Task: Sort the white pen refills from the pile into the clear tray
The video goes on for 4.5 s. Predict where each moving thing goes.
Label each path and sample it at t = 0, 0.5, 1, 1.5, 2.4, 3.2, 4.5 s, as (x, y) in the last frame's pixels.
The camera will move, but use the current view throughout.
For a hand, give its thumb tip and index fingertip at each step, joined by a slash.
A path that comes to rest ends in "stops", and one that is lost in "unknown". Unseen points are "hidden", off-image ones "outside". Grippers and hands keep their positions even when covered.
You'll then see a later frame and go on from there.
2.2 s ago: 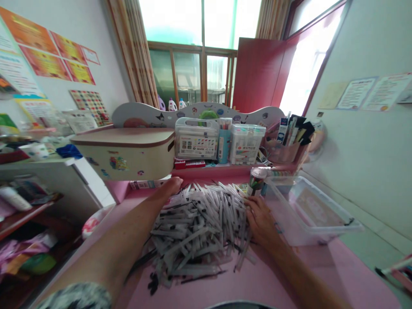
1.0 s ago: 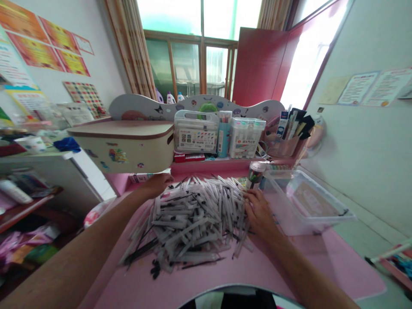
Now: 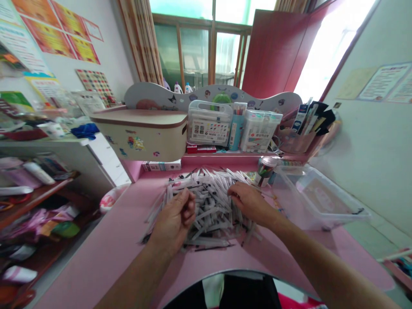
left hand: (191, 190)/(191, 199) (206, 196)/(211, 195) (193, 185)/(197, 187) (191, 183)/(195, 187) (197, 188)/(198, 187) (199, 189)/(199, 186) (195, 192)/(200, 186)
right hand: (234, 196)/(228, 198) (226, 190)/(222, 189) (237, 191)/(232, 192) (238, 218)/(234, 227) (251, 186)/(254, 186) (253, 181)/(259, 177) (240, 189)/(236, 186)

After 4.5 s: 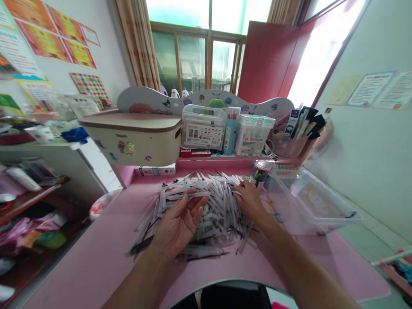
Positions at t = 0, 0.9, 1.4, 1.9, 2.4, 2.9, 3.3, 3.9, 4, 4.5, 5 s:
translucent white pen barrel: (189, 196) (194, 202) (195, 204) (196, 206) (194, 205) (195, 205) (194, 206) (175, 197) (170, 196) (177, 199) (202, 202)
left hand: (188, 198)/(193, 191) (202, 200)/(203, 198) (203, 202)/(205, 199) (205, 205)/(208, 202) (205, 204)/(207, 201) (206, 205)/(205, 203) (207, 206)/(206, 204) (176, 188)/(178, 194) (171, 187)/(174, 193) (180, 193)/(189, 189) (205, 207)/(209, 199)
right hand: (235, 194)/(231, 190) (225, 198)/(222, 194) (224, 199)/(222, 197) (222, 199)/(223, 210) (224, 201)/(222, 207) (226, 199)/(222, 208) (224, 200)/(222, 210) (231, 195)/(227, 192) (232, 194)/(231, 190) (214, 218)/(207, 214) (225, 199)/(221, 198)

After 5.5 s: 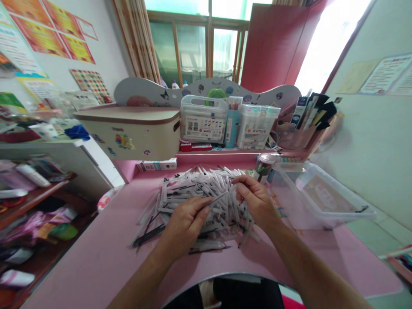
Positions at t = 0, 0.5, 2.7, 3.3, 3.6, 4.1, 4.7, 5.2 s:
left hand: (210, 207)/(218, 199) (209, 208)/(216, 202) (198, 206)/(204, 192) (199, 206)/(206, 193) (199, 206)/(206, 193) (199, 206)/(206, 193) (190, 200)/(195, 192) (190, 201)/(195, 193)
right hand: (238, 185)/(232, 184) (228, 192)/(226, 192) unknown

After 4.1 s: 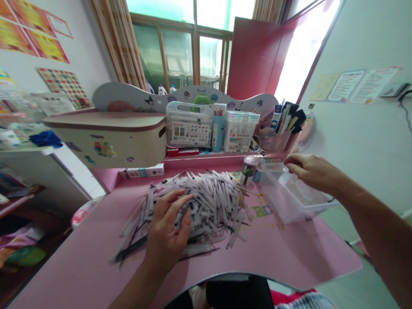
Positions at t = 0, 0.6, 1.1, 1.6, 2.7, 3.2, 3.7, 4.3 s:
thin black pen refill: hidden hidden hidden hidden hidden (222, 212) (233, 198) (228, 210)
left hand: (186, 210)/(192, 197) (176, 206)/(181, 197) (177, 206)/(182, 198) (193, 209)/(195, 194) (179, 196)/(178, 197) (184, 197)/(182, 196) (181, 195)/(181, 194) (183, 195)/(184, 195)
right hand: (284, 167)/(281, 172) (242, 194)/(242, 198) (247, 199)/(250, 206) (223, 195)/(225, 202) (228, 215)/(226, 220) (230, 208)/(225, 211) (229, 186)/(228, 185) (222, 207)/(219, 201)

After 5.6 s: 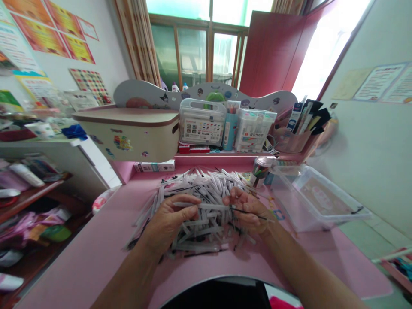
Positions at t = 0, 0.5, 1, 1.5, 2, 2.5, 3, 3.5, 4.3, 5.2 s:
translucent white pen barrel: (202, 206) (211, 209) (193, 188) (191, 187) (194, 187) (197, 187) (205, 199) (216, 203) stops
thin black pen refill: (248, 213) (243, 191) hidden hidden hidden hidden hidden hidden hidden hidden
left hand: (199, 209)/(198, 203) (206, 215)/(212, 209) (199, 199)/(196, 194) (197, 199)/(190, 177) (198, 201)/(191, 179) (199, 202)/(196, 184) (202, 207)/(206, 197) (206, 213)/(214, 204) (203, 212)/(213, 203) (203, 210)/(213, 203)
right hand: (244, 209)/(234, 197) (244, 203)/(233, 188) (240, 199)/(233, 196) (223, 223)/(223, 229) (220, 223)/(221, 226) (219, 223)/(220, 226) (229, 208)/(225, 206) (232, 196)/(231, 193) (229, 199)/(228, 195) (230, 202)/(228, 198)

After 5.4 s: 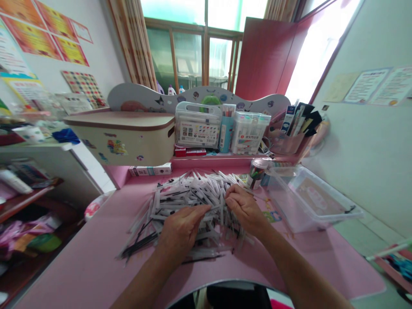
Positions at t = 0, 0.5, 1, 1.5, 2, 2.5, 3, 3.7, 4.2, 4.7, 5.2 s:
translucent white pen barrel: (213, 209) (212, 208) (212, 208) (164, 200) (173, 200) (187, 201) (187, 201) (184, 201) (190, 206) (190, 207) (201, 219)
small black pen tip: hidden hidden hidden (144, 197) (150, 198) (161, 199) (160, 202) (157, 201) (166, 204) (166, 204) hidden
left hand: (200, 215)/(211, 208) (198, 215)/(211, 207) (198, 215)/(209, 206) (183, 200)/(175, 198) (174, 194)/(181, 196) (186, 196)/(188, 197) (189, 198)/(190, 197) (186, 198)/(187, 197) (195, 203)/(197, 203) (196, 205)/(198, 204) (193, 212)/(198, 198)
right hand: (227, 199)/(229, 209) (227, 201)/(228, 209) (228, 198)/(228, 208) (210, 220)/(208, 217) (214, 216)/(210, 215) (222, 198)/(222, 196) (221, 199)/(220, 199) (219, 202)/(218, 200) (215, 208)/(217, 207) (215, 210)/(217, 209) (220, 226)/(219, 229)

